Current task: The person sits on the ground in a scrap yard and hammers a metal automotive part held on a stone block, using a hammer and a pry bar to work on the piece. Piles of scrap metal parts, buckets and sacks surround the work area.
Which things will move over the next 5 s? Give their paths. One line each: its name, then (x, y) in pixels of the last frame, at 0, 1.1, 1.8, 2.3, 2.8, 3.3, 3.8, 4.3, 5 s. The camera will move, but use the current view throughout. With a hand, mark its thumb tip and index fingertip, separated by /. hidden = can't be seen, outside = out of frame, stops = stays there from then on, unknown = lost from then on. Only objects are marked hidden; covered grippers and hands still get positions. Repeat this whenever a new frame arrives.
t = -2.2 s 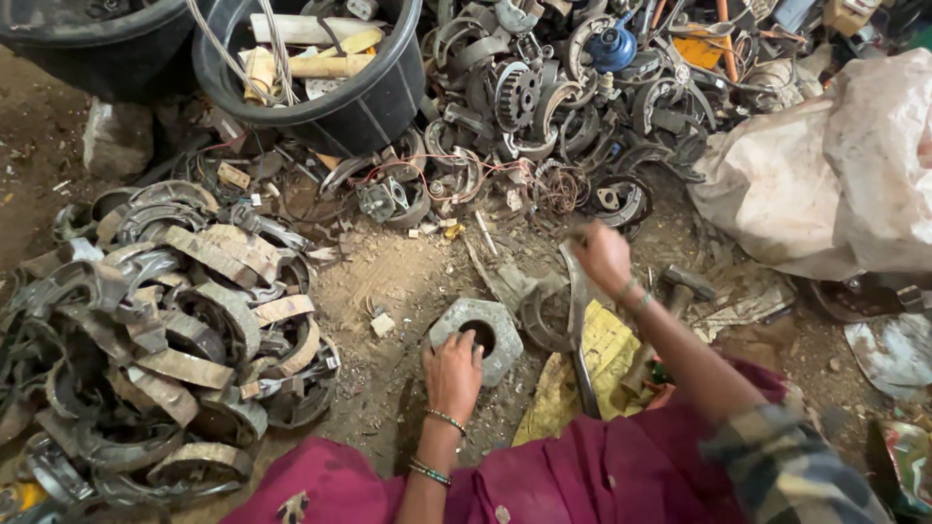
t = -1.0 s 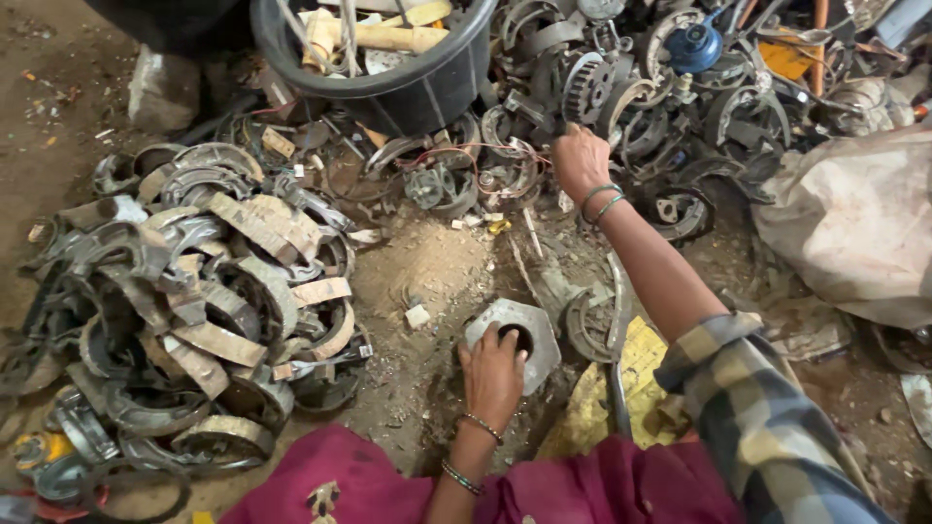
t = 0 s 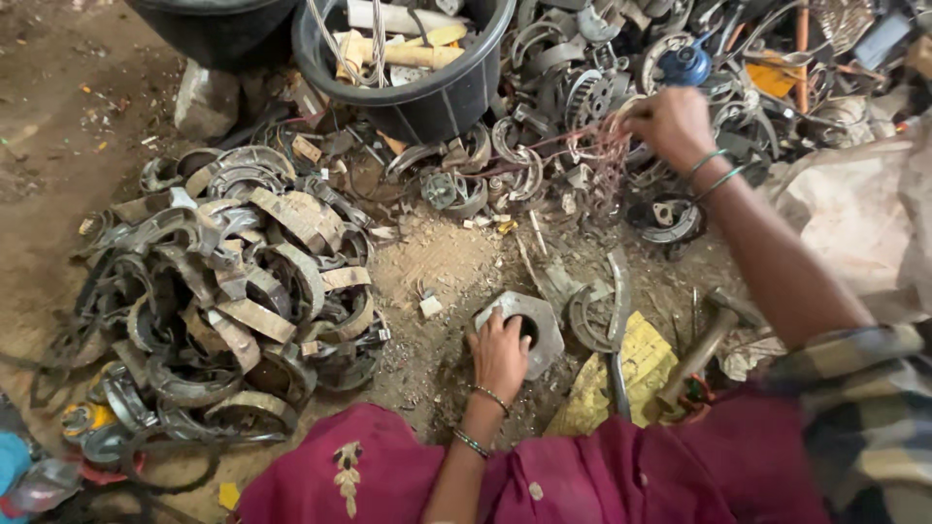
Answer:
tangled copper wire bundle: (601, 160) hidden outside hidden hidden hidden hidden hidden hidden
curved metal brake shoe: (585, 317) (585, 317) (585, 317) (585, 317) (585, 317) hidden hidden hidden (533, 314)
curved metal pry blade: (617, 329) (617, 329) (617, 329) (617, 329) (617, 329) (617, 329) (617, 329) (617, 329) (637, 313)
left hand: (528, 340)/(517, 318) (563, 479)/(555, 457) (545, 477)/(541, 452) (586, 496)/(577, 466) (597, 417)/(596, 410) (550, 330)/(553, 317) unknown

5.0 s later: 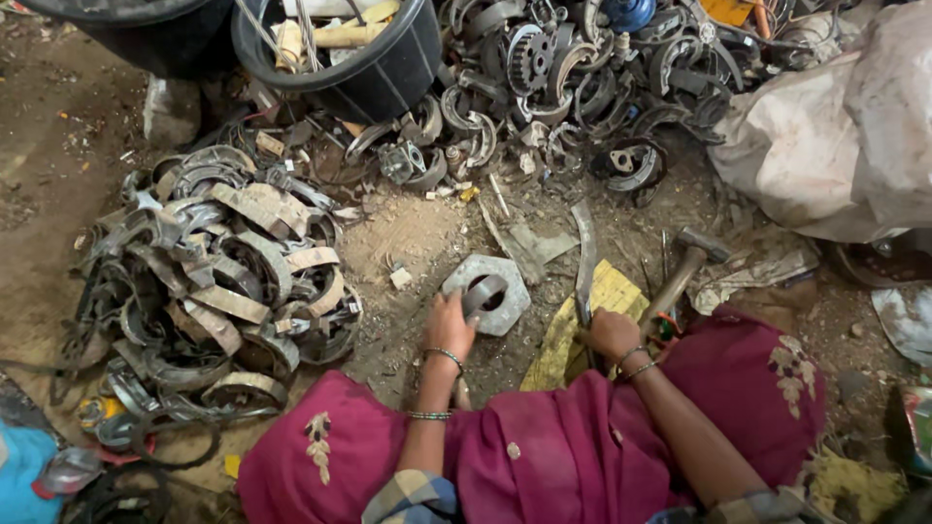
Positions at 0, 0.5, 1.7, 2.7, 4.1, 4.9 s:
curved metal brake shoe: (484, 290) (489, 287) (488, 285) (485, 275) (494, 271) (500, 269)
curved metal pry blade: (584, 277) (587, 291) (566, 260) stops
wooden-handled hammer: (677, 279) (677, 279) (667, 281) (522, 289) (573, 267) (634, 223)
left hand: (478, 318)/(460, 288) (483, 312)/(466, 286) (482, 321)/(474, 298) (480, 314)/(478, 298) (490, 312)/(487, 287) (505, 312)/(499, 288)
right hand: (569, 329)/(597, 321) (568, 302)/(567, 306) (661, 263)/(674, 269) (523, 327)/(540, 312) (558, 299)/(574, 287) (592, 269)/(604, 260)

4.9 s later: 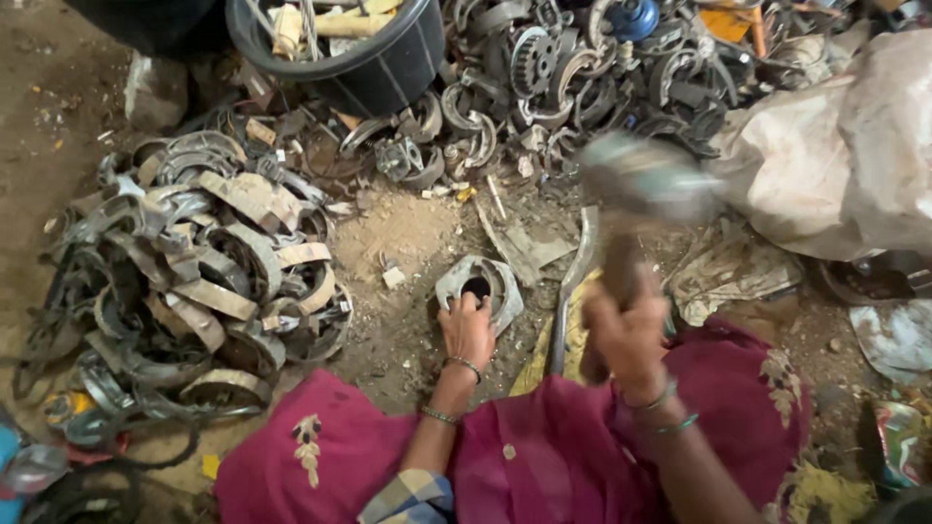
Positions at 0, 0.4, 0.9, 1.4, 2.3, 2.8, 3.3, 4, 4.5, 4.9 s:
curved metal brake shoe: (491, 279) (492, 276) (491, 273) (492, 270) (492, 270) (493, 268) stops
wooden-handled hammer: (629, 240) (541, 294) (618, 260) (754, 241) (546, 297) (687, 241) (736, 236) (768, 240) (617, 260) (537, 290)
left hand: (494, 324)/(489, 299) (492, 319)/(487, 295) (498, 320)/(489, 296) (500, 318)/(490, 292) (492, 304)/(487, 290) (501, 311)/(491, 285) (499, 313)/(491, 285) (496, 309)/(489, 281) stops
right hand: (591, 290)/(603, 281) (536, 335)/(553, 323) (578, 303)/(588, 293) (634, 283)/(644, 276) (539, 339)/(554, 325) (603, 292)/(609, 287) (630, 285)/(639, 275) (643, 279)/(650, 271) (588, 309)/(602, 296) (550, 329)/(564, 302)

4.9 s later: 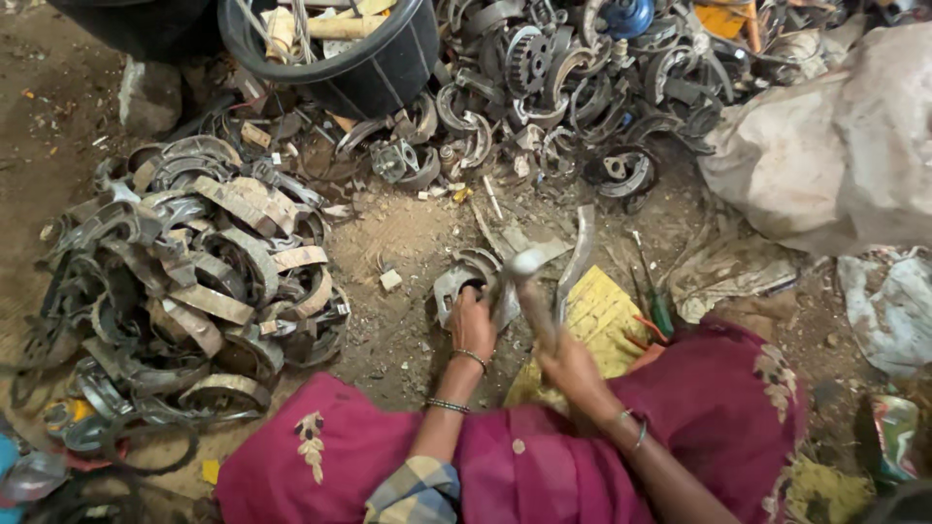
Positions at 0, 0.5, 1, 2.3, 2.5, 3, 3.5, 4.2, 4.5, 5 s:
curved metal brake shoe: (485, 268) (486, 267) (488, 267) (488, 267) (484, 260) (492, 301) (522, 276) (526, 266) (528, 266) (535, 255)
wooden-handled hammer: (532, 298) (760, 261) (638, 251) (560, 298) stops
left hand: (491, 311)/(487, 285) (495, 310)/(485, 284) (495, 307)/(488, 283) (490, 313)/(487, 298) (495, 295)/(489, 277) (484, 281)/(475, 279) (493, 320)/(514, 294) (536, 319)/(539, 293) (540, 321)/(536, 299) (534, 280)/(533, 272)
right hand: (545, 339)/(559, 310) (636, 298)/(650, 291) (599, 319)/(608, 309) (560, 349)/(569, 336) (563, 341)/(569, 335) (562, 343)/(572, 335) (549, 339)/(562, 332) (550, 343)/(567, 338) (550, 343)/(566, 338) (548, 338)/(563, 328)

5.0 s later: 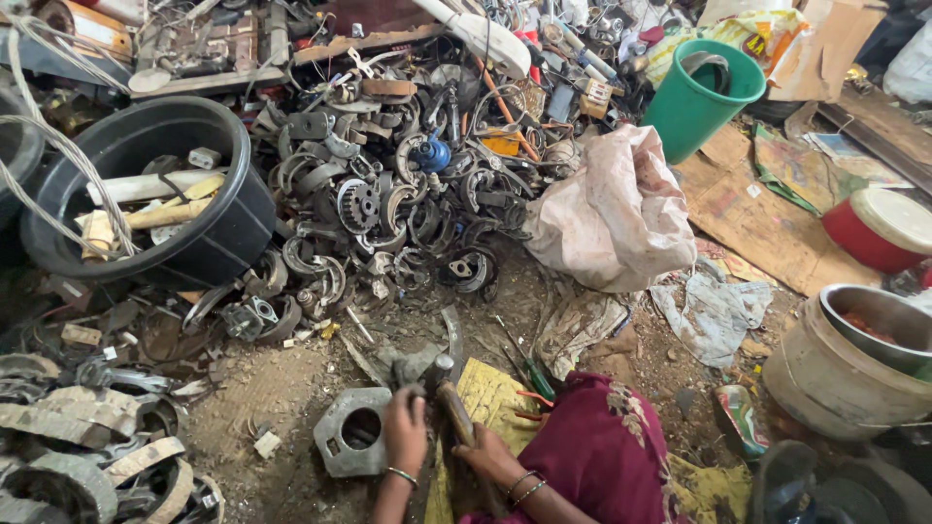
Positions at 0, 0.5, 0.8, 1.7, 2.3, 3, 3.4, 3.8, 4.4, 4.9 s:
curved metal brake shoe: (412, 370) (375, 409) (362, 417) (364, 413) (364, 414) (368, 410) (370, 411) (369, 413) (371, 408) (375, 406)
left hand: (419, 395)/(416, 387) (358, 409)/(344, 399) (373, 439)/(359, 432) (388, 450)/(374, 440) (387, 443)/(363, 433) (396, 450)/(373, 427) (395, 458)/(373, 429) (394, 459)/(372, 432) (399, 454)/(368, 421) (411, 440)/(385, 402)

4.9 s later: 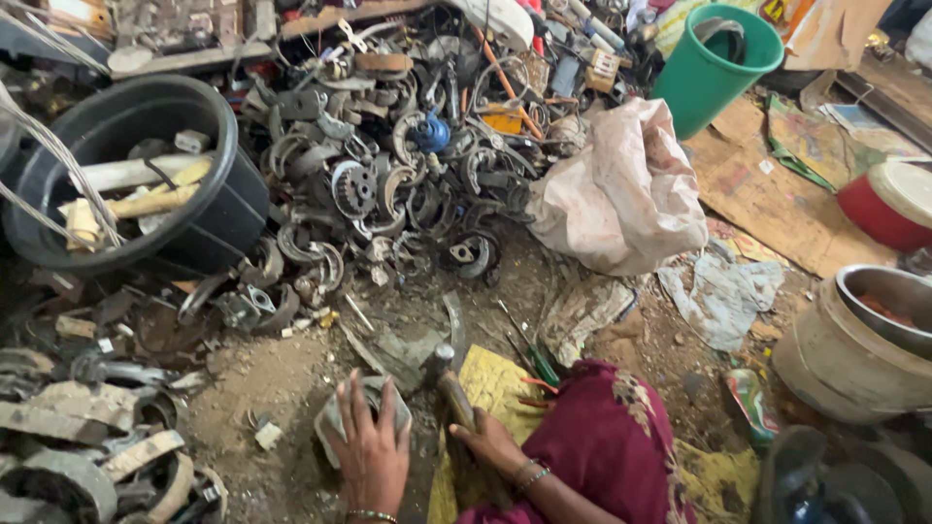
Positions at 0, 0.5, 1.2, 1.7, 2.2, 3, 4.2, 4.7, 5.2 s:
wooden-handled hammer: (454, 396) (452, 392) (450, 392) (450, 390) (452, 392) (451, 391) (456, 395) (510, 342) (476, 353)
left hand: (413, 430)/(386, 392) (399, 449)/(374, 416) (397, 455)/(379, 414) (388, 434)/(374, 409) (385, 441)/(372, 423) (390, 433)/(372, 412) (389, 443)/(378, 433) (397, 439)/(383, 424) (387, 430)/(384, 431)
right hand: (453, 428)/(468, 416) (449, 419)/(464, 416) (448, 421)/(462, 415) (447, 419)/(464, 405) (445, 420)/(460, 409) (445, 420)/(462, 401) (449, 421)/(460, 402) (478, 397)/(486, 375) (467, 398)/(474, 386)

